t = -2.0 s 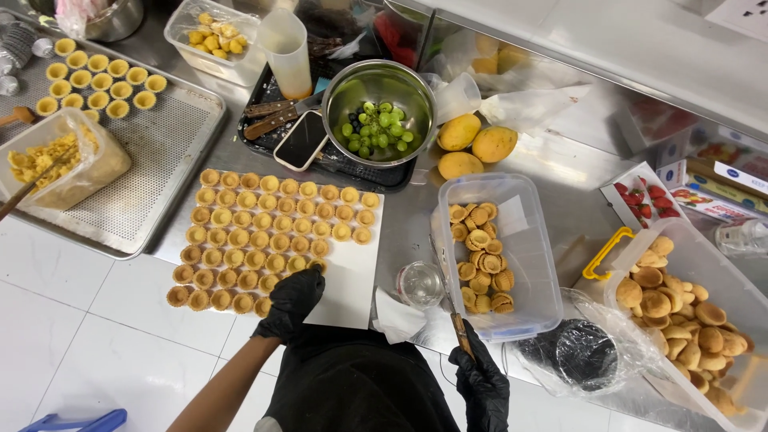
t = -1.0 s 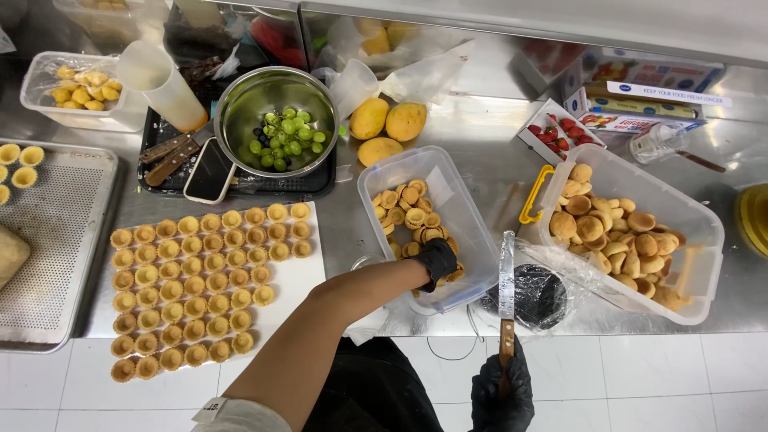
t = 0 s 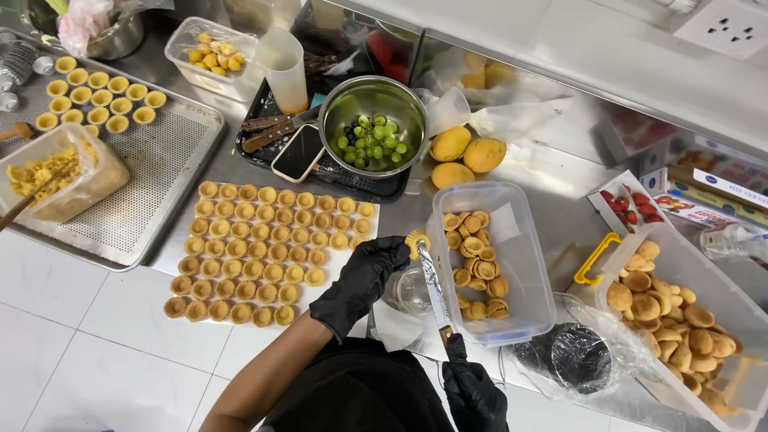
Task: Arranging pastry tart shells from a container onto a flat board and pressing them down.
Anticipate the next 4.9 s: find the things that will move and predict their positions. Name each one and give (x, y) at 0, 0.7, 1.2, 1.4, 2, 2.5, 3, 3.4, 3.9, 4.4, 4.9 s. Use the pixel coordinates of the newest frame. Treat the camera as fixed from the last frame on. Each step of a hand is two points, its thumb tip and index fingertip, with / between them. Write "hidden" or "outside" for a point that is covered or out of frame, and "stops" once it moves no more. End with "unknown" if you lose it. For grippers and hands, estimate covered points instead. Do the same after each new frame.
wooden-handled metal spatula: (439, 310) (439, 319) (425, 321) (422, 323) (542, 316) (600, 361) (494, 360) (429, 302) (427, 300) (464, 338) (447, 329)
small pastry tart shell: (416, 244) (399, 253) (312, 278) (310, 301) (316, 297) (321, 292) stops
small pastry tart shell: hidden hidden hidden hidden hidden hidden (452, 251) (409, 270) (402, 272) (415, 286) (417, 284)
left hand: (402, 252)/(408, 246) (379, 257)/(390, 255) (317, 296)/(312, 291) (307, 322)/(308, 312) (346, 296)/(335, 294) (481, 304)/(479, 299) (444, 265)/(445, 252) (401, 280)/(408, 273) (397, 284)/(401, 276) (406, 296)/(410, 293) (411, 296)/(416, 288)
right hand: (447, 372)/(455, 341) (473, 362)/(462, 346) (470, 359)/(454, 347) (467, 359)/(452, 347) (552, 367)/(532, 357) (588, 412)/(570, 380) (539, 424)/(532, 393) (437, 330)/(440, 320) (442, 334)/(446, 315) (503, 388)/(495, 371) (471, 374)/(467, 360)

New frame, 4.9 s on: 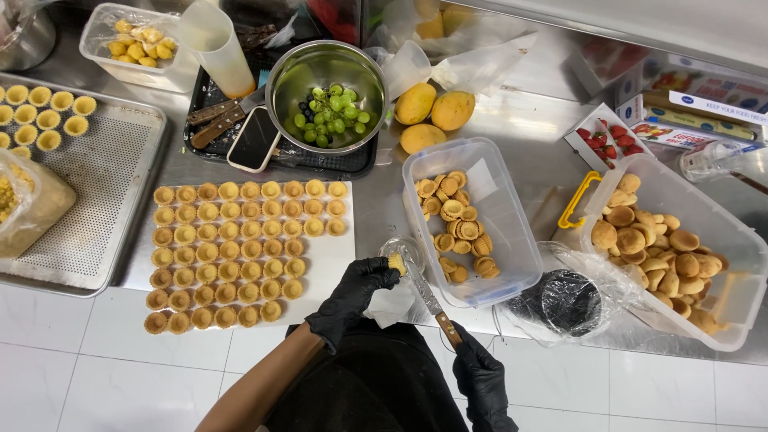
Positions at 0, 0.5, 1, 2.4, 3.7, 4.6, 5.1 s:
wooden-handled metal spatula: (432, 305) (426, 297) (426, 297) (418, 303) (418, 284) (439, 275) (437, 279)
small pastry tart shell: (396, 264) (394, 264) (403, 260) hidden hidden (294, 313) (294, 313)
small pastry tart shell: hidden hidden hidden hidden (381, 240) (354, 274) (313, 245)
left hand: (392, 277)/(395, 268) (391, 274)/(393, 272) (394, 277)/(396, 268) (368, 279)/(364, 274) (377, 249)/(384, 244) (356, 291)/(354, 285) (310, 257)/(305, 258)
right hand: (460, 346)/(455, 332) (450, 343)/(448, 326) (440, 334)/(442, 316) (440, 346)/(441, 327) (446, 334)/(443, 318) (464, 322)/(459, 304) (462, 325)/(457, 308)

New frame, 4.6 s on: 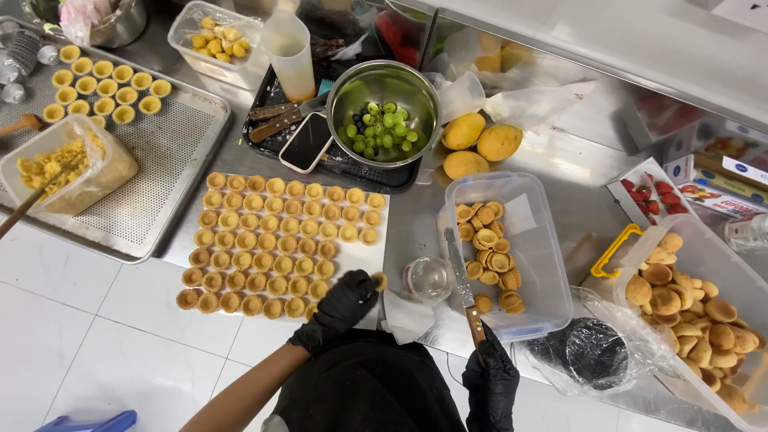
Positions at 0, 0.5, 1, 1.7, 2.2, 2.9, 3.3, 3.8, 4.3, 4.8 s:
wooden-handled metal spatula: (464, 294) (463, 298) (608, 355) (581, 351) (518, 315) (491, 327) (491, 318) (559, 323) (623, 376) (498, 341)
small pastry tart shell: (379, 282) (342, 248) (353, 251) stops
small pastry tart shell: hidden hidden hidden (559, 273) (502, 245) (403, 230) (358, 272) hidden hidden hidden
left hand: (381, 299)/(379, 293) (339, 259)/(334, 260) (506, 279)/(501, 276) (549, 277)/(545, 276) (490, 253)/(493, 243) (391, 240)/(399, 234) (358, 287)/(349, 274) (371, 286)/(364, 276) (510, 284)/(509, 279) (489, 234)/(486, 223)
right hand: (486, 345)/(481, 327) (484, 347)/(479, 330) (604, 409)/(582, 370) (584, 402)/(560, 368) (537, 381)/(533, 358) (527, 383)/(515, 358) (528, 372)/(511, 349) (576, 375)/(554, 361) (615, 426)/(591, 391) (541, 400)/(531, 377)

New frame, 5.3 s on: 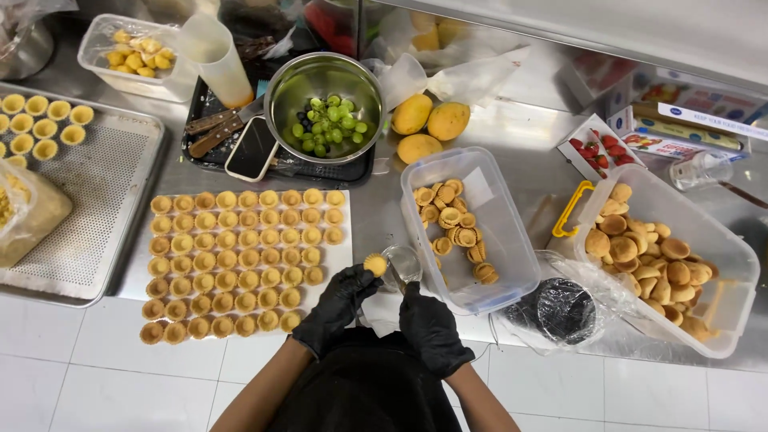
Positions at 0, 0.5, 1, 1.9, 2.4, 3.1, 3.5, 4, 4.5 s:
wooden-handled metal spatula: (397, 277) (423, 288) (439, 322) (428, 309) (424, 309) (422, 313) (442, 325) (451, 297) (443, 298)
small pastry tart shell: (376, 264) (375, 263) (394, 279) (371, 297) (309, 293) stops
small pastry tart shell: hidden hidden hidden hidden hidden hidden (457, 210) (425, 238) (411, 254)
left hand: (364, 272)/(371, 268) (368, 276)/(373, 268) (387, 286)/(394, 282) (360, 316)/(363, 303) (303, 316)/(302, 296) (441, 198)/(434, 202) (447, 210)/(448, 208) (413, 247)/(420, 242) (399, 265)/(405, 261)
right hand: (407, 302)/(410, 293) (449, 317)/(448, 300) (482, 363)/(471, 352) (450, 352)/(448, 341) (448, 350)/(448, 339) (449, 360)/(444, 347) (471, 367)/(462, 353) (477, 349)/(471, 334) (475, 348)/(473, 333)

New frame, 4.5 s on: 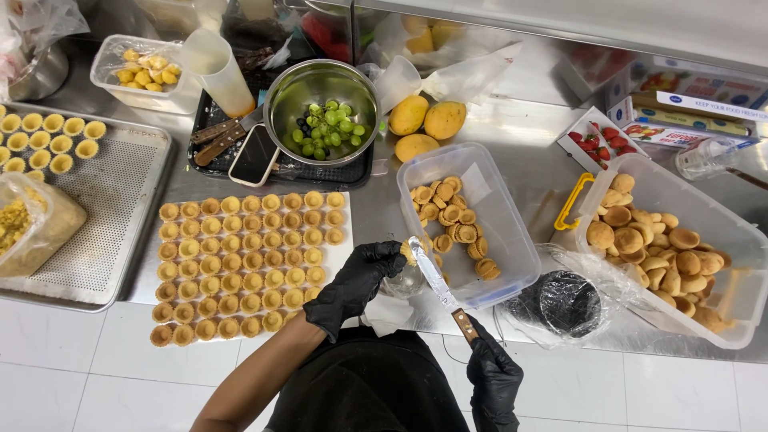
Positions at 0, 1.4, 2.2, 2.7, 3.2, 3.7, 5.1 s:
wooden-handled metal spatula: (445, 295) (442, 305) (430, 306) (422, 312) (419, 313) (417, 317) (456, 311)
small pastry tart shell: (410, 251) (327, 326) (313, 318) hidden hidden hidden hidden
left hand: (399, 263)/(405, 259) (318, 351)/(322, 332) (313, 332)/(319, 319) (450, 212)/(450, 209) (458, 212)/(455, 211) (455, 244)/(466, 232) (365, 237)/(369, 232)
right hand: (479, 345)/(477, 330) (480, 345)/(473, 337) (466, 344)/(460, 335) (451, 355)/(448, 345) (448, 354)/(445, 344) (449, 358)/(446, 349) (476, 364)/(484, 335)

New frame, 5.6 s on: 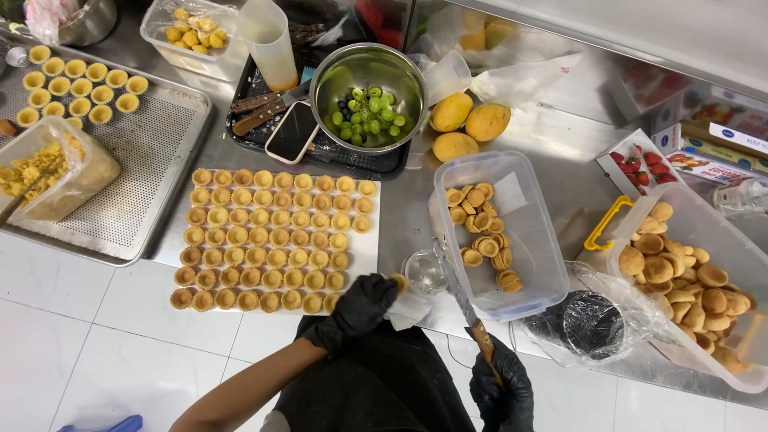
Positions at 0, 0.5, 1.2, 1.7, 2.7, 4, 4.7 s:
wooden-handled metal spatula: (466, 306) (470, 303) (544, 318) (557, 335) (554, 337) (484, 290) (479, 305)
small pastry tart shell: (397, 283) (355, 247) stops
left hand: (385, 296)/(393, 279) (348, 262)/(354, 252) (487, 268)/(485, 257) (490, 279)/(519, 276) (488, 283)/(495, 280) (438, 247)/(446, 235) (431, 256)/(438, 241)
right hand: (503, 354)/(478, 333) (506, 346)/(477, 330) (552, 371)/(525, 341) (561, 389)/(535, 356) (558, 386)/(534, 356) (511, 338)/(503, 342) (521, 358)/(514, 339)

